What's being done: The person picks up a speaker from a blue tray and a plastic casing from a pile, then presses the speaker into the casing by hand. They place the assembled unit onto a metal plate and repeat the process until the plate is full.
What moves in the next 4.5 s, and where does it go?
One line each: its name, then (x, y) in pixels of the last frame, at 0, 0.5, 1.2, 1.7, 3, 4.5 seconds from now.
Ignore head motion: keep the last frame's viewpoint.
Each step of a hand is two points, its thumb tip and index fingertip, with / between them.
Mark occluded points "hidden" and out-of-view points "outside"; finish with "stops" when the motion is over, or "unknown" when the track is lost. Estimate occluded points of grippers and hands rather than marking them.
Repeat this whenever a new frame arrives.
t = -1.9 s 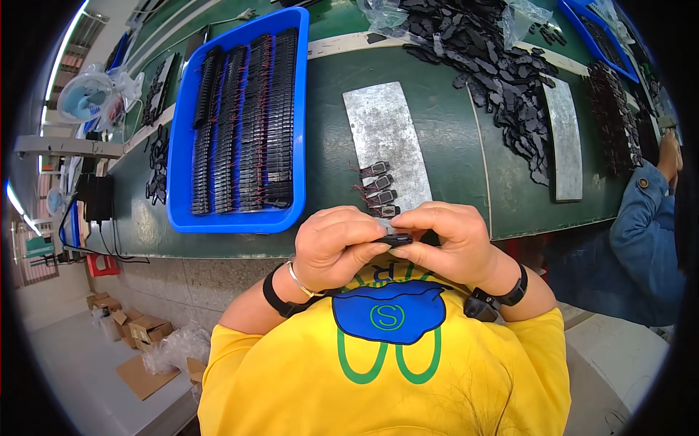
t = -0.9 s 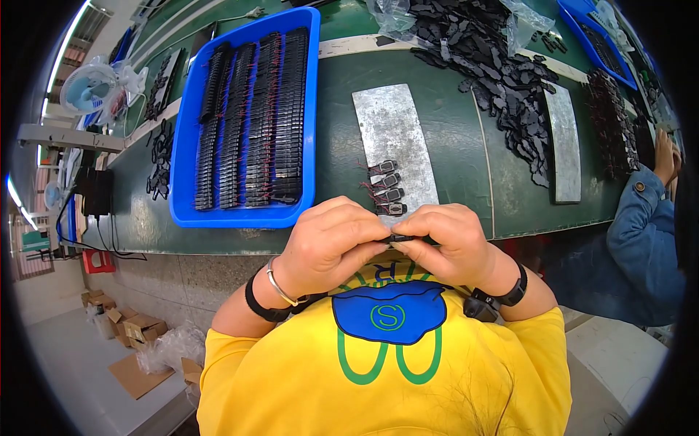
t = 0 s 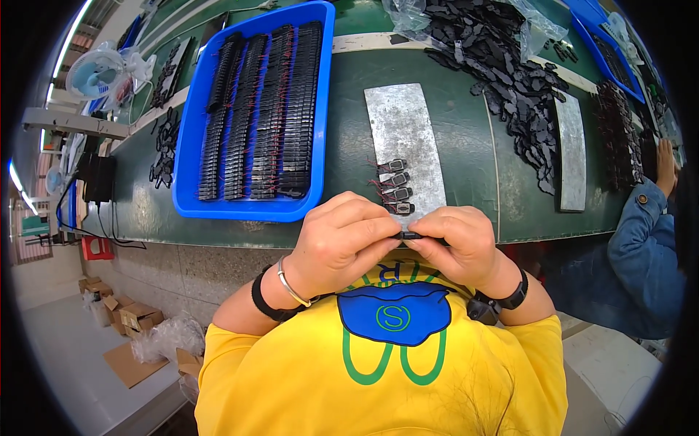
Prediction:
black speaker unit in casing: (407, 235) (408, 247) (214, 110) stops
small speaker with red wires: (394, 166) (394, 166) (394, 166) (394, 166) (401, 182) (411, 208)
left hand: (390, 242)/(395, 226) (391, 254)/(396, 242) (207, 120)/(205, 112) (210, 116)/(209, 110) (391, 198)/(393, 193) (395, 200)/(403, 204)
right hand: (410, 244)/(417, 232) (411, 254)/(415, 241) (461, 215)/(460, 206) (465, 211)/(466, 202) (415, 215)/(417, 191) (426, 219)/(423, 205)

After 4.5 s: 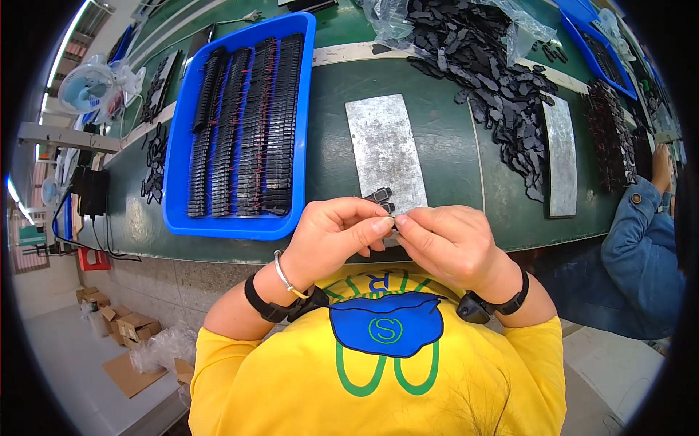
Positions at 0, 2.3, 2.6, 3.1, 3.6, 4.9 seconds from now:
small speaker with red wires: (394, 223) (397, 254) (399, 253) (403, 237) (404, 235) (394, 234)
black plastic casing: hidden (456, 117) (454, 120) (470, 138) (411, 233) (396, 234)
left hand: (377, 216)/(386, 220) (372, 240)/(377, 242) (376, 237)/(381, 239) (375, 226)/(378, 230) (385, 221)/(390, 226) (382, 246)/(383, 235)
right hand: (409, 234)/(405, 222) (464, 121)/(455, 109) (467, 127)/(459, 113) (473, 156)/(471, 137) (418, 245)/(423, 230) (410, 244)/(411, 229)

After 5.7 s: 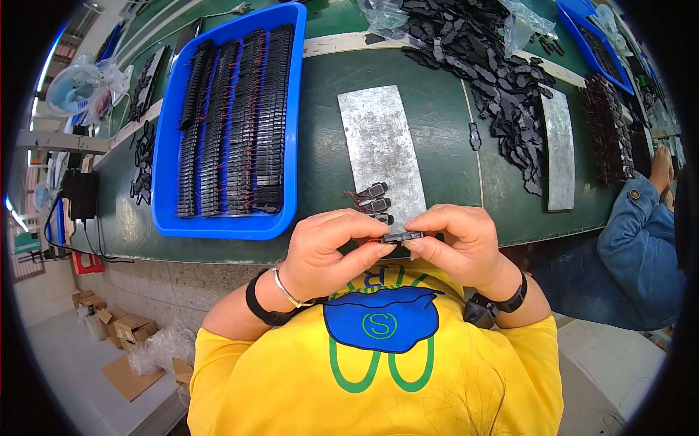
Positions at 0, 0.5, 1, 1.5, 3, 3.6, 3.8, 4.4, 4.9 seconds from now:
small speaker with red wires: (401, 237) (400, 236) (408, 235) (402, 237) (402, 217) (400, 216) (403, 219) (396, 239) (401, 240)
black plastic casing: (403, 237) (403, 236) (409, 235) (403, 237) (404, 217) (401, 216) (405, 219) (397, 239) (402, 240)
left hand: (380, 249)/(383, 229) (385, 249)/(387, 230) (392, 243)/(393, 228) (378, 241)/(391, 226) (398, 231)/(399, 208) (400, 229)/(400, 208) (400, 232)/(401, 209) (404, 248)/(398, 238) (397, 256)/(397, 235)
right hand: (411, 244)/(408, 226) (407, 244)/(411, 231) (406, 242)/(411, 230) (409, 244)/(406, 234) (410, 224)/(417, 215) (403, 237)/(401, 211) (403, 239)/(406, 219) (394, 262)/(398, 242) (400, 248)/(400, 241)

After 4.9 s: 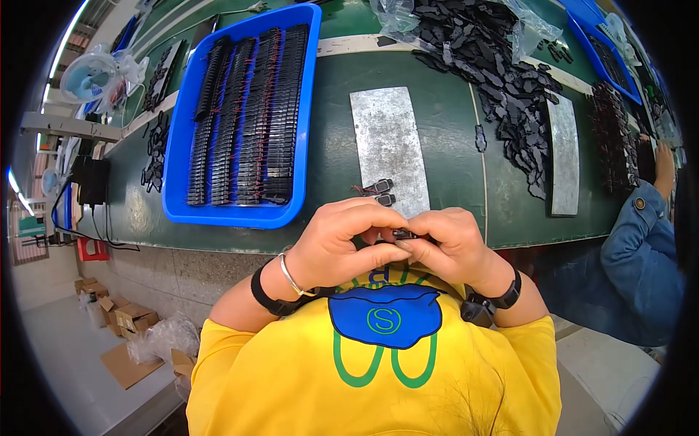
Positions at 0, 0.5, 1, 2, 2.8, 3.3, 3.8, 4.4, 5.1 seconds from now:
small speaker with red wires: (404, 234) (403, 233) (400, 239) (358, 299) (197, 123) (213, 110) (200, 123) stops
black plastic casing: (405, 234) (404, 233) (401, 239) (360, 299) (197, 123) (213, 110) (200, 123) stops
left hand: (400, 250)/(401, 229) (386, 235)/(391, 225) (385, 248)/(389, 232) (343, 308)/(342, 297) (193, 134)/(191, 125) (204, 118)/(202, 111) (188, 188)/(188, 168) (328, 312)/(329, 303) (349, 290)/(351, 285)
right hand: (403, 243)/(404, 236) (403, 241)/(402, 230) (401, 245)/(399, 237) (363, 309)/(361, 299) (459, 230)/(459, 211) (497, 216)/(498, 211) (492, 214)/(492, 209) (464, 253)/(463, 203) (484, 263)/(468, 237)

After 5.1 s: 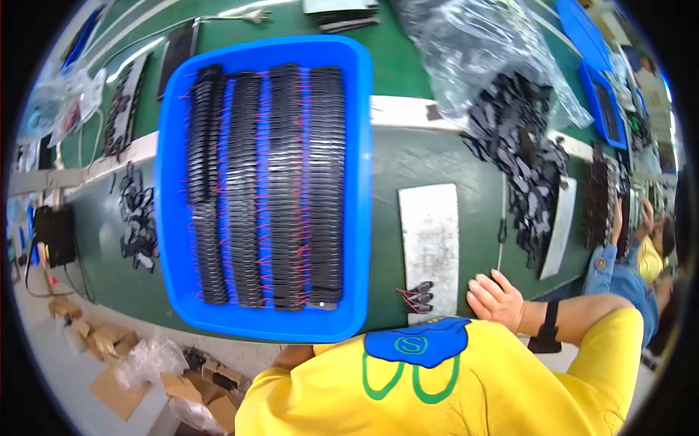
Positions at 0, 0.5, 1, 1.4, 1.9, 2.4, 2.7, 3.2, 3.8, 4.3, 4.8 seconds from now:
small speaker with red wires: (423, 287) (423, 287) hidden hidden hidden (418, 314) (421, 311) (417, 323) (423, 333) (423, 335) (432, 335)
left hand: (350, 324)/(348, 315) (304, 326)/(304, 313) (370, 367)/(375, 362) (386, 356)/(389, 354) (380, 337)/(382, 335) (392, 308)/(391, 292) (391, 303)/(390, 295) (394, 313)/(395, 309) (402, 325)/(403, 321) (410, 335)/(415, 321) (414, 337)/(420, 329)
right hand: (481, 315)/(471, 296) (464, 310)/(466, 291) (401, 268)/(405, 254) (393, 277)/(395, 267) (397, 268)/(403, 258) (424, 325)/(430, 312) (423, 328)/(432, 314) (419, 332)/(431, 322) (430, 344)/(439, 337) stops

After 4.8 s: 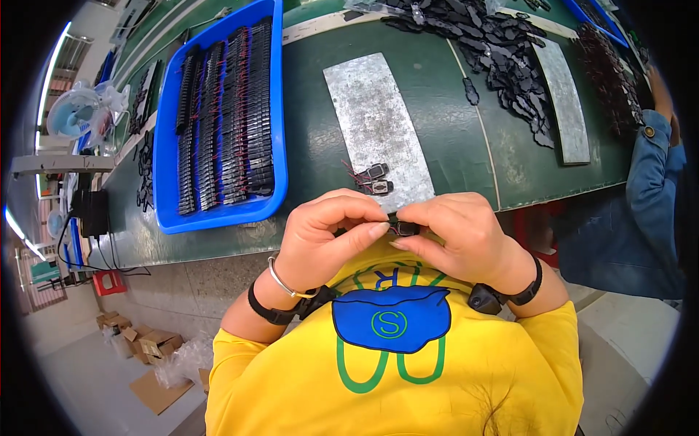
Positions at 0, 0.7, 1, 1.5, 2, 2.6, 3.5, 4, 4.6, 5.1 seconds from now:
small speaker with red wires: (405, 228) (393, 223) (393, 226) (394, 220) (395, 221) (397, 229) (399, 232) (397, 232) (404, 213) (404, 226)
black plastic casing: (471, 92) (471, 92) (471, 92) (471, 92) (471, 92) (471, 92) (453, 112) (453, 112) (454, 187) (407, 219)
left hand: (378, 231)/(382, 216) (386, 240)/(392, 228) (378, 236)/(382, 225) (382, 224)/(388, 216) (379, 214)/(384, 213) (368, 217)/(370, 220) (366, 228)/(371, 227) (365, 228)/(370, 227) (372, 208)/(375, 212) (383, 221)/(388, 221)
right hand: (402, 242)/(409, 217) (406, 238)/(405, 219) (408, 243)/(405, 226) (416, 232)/(411, 220) (423, 236)/(412, 218) (456, 169)/(465, 137) (464, 116)/(456, 104) (462, 121)/(457, 104) (459, 205)/(456, 175) (433, 240)/(425, 221)

